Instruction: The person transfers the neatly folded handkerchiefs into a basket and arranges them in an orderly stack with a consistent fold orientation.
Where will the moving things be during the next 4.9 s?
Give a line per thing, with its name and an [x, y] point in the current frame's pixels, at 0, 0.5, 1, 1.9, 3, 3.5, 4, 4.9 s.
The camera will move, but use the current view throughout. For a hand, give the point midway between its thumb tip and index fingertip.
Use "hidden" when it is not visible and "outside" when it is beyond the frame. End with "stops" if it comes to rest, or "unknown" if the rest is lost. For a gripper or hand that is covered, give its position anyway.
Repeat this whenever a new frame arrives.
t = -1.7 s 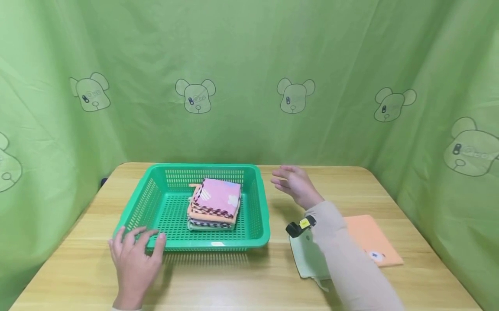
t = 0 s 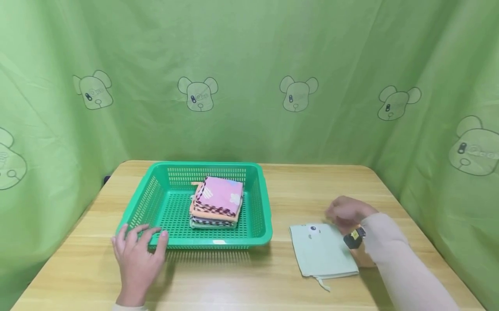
mint green folded handkerchief: [323, 251] [323, 251] [317, 247] [313, 200] [310, 202] [306, 201] [305, 198] [305, 191]
right hand: [338, 216] [338, 223] [334, 224] [342, 200] [333, 208] [329, 202] [329, 198] [329, 189]

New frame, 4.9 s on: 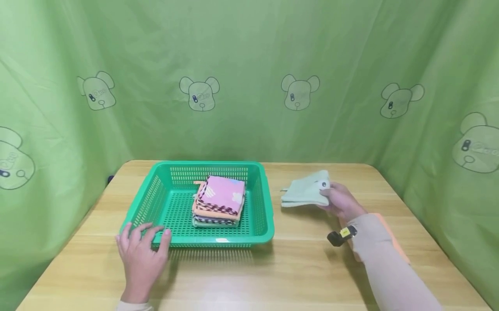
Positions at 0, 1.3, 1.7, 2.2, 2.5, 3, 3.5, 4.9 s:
mint green folded handkerchief: [306, 190] [302, 182] [301, 179] [298, 177] [297, 176] [296, 173] [295, 168] [276, 162]
right hand: [331, 188] [327, 179] [326, 176] [322, 175] [321, 172] [321, 168] [320, 163] [301, 157]

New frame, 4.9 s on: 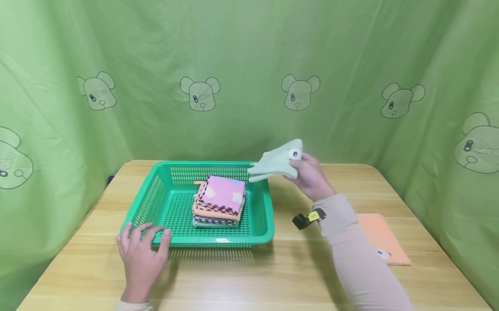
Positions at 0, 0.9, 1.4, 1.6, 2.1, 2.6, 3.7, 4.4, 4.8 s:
mint green folded handkerchief: [277, 162] [268, 161] [259, 163] [257, 164] [249, 168] [241, 168] [232, 171] [230, 176] [226, 178]
right hand: [301, 157] [292, 156] [284, 156] [281, 158] [273, 161] [266, 160] [257, 161] [251, 166] [247, 164]

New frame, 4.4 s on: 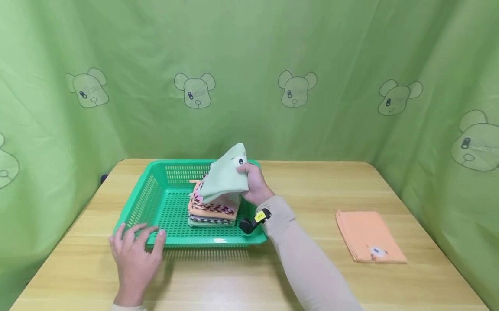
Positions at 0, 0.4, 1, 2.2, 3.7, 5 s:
mint green folded handkerchief: [226, 175] [222, 177] [216, 181] [215, 182] [215, 186] [219, 193]
right hand: [247, 164] [243, 163] [235, 176] [236, 175] [243, 178] [253, 178]

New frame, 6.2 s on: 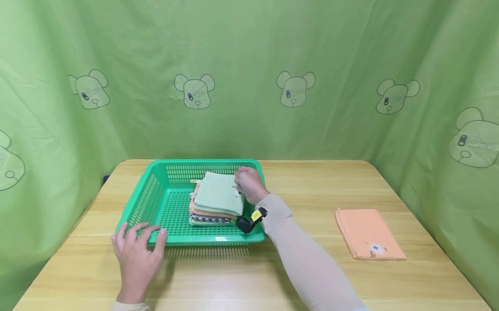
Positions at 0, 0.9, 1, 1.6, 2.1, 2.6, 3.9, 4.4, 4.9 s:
orange folded handkerchief with bear: [370, 233] [370, 233] [370, 233] [370, 233] [370, 233] [370, 233] [370, 233] [370, 233] [357, 235]
right hand: [251, 170] [270, 162] [275, 161] [309, 168] [334, 180] [346, 185] [392, 201] unknown

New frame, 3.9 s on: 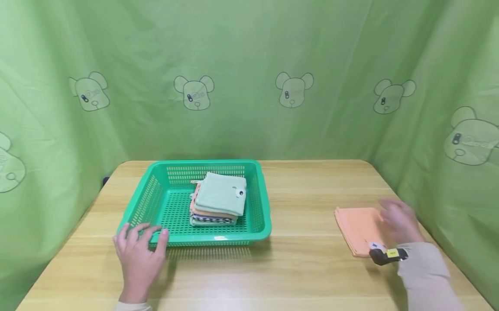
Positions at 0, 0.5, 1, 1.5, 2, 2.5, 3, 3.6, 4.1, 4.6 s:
orange folded handkerchief with bear: [366, 232] [366, 232] [358, 230] [356, 232] [348, 226] [339, 220] [334, 215] [337, 210] [337, 206] [337, 204]

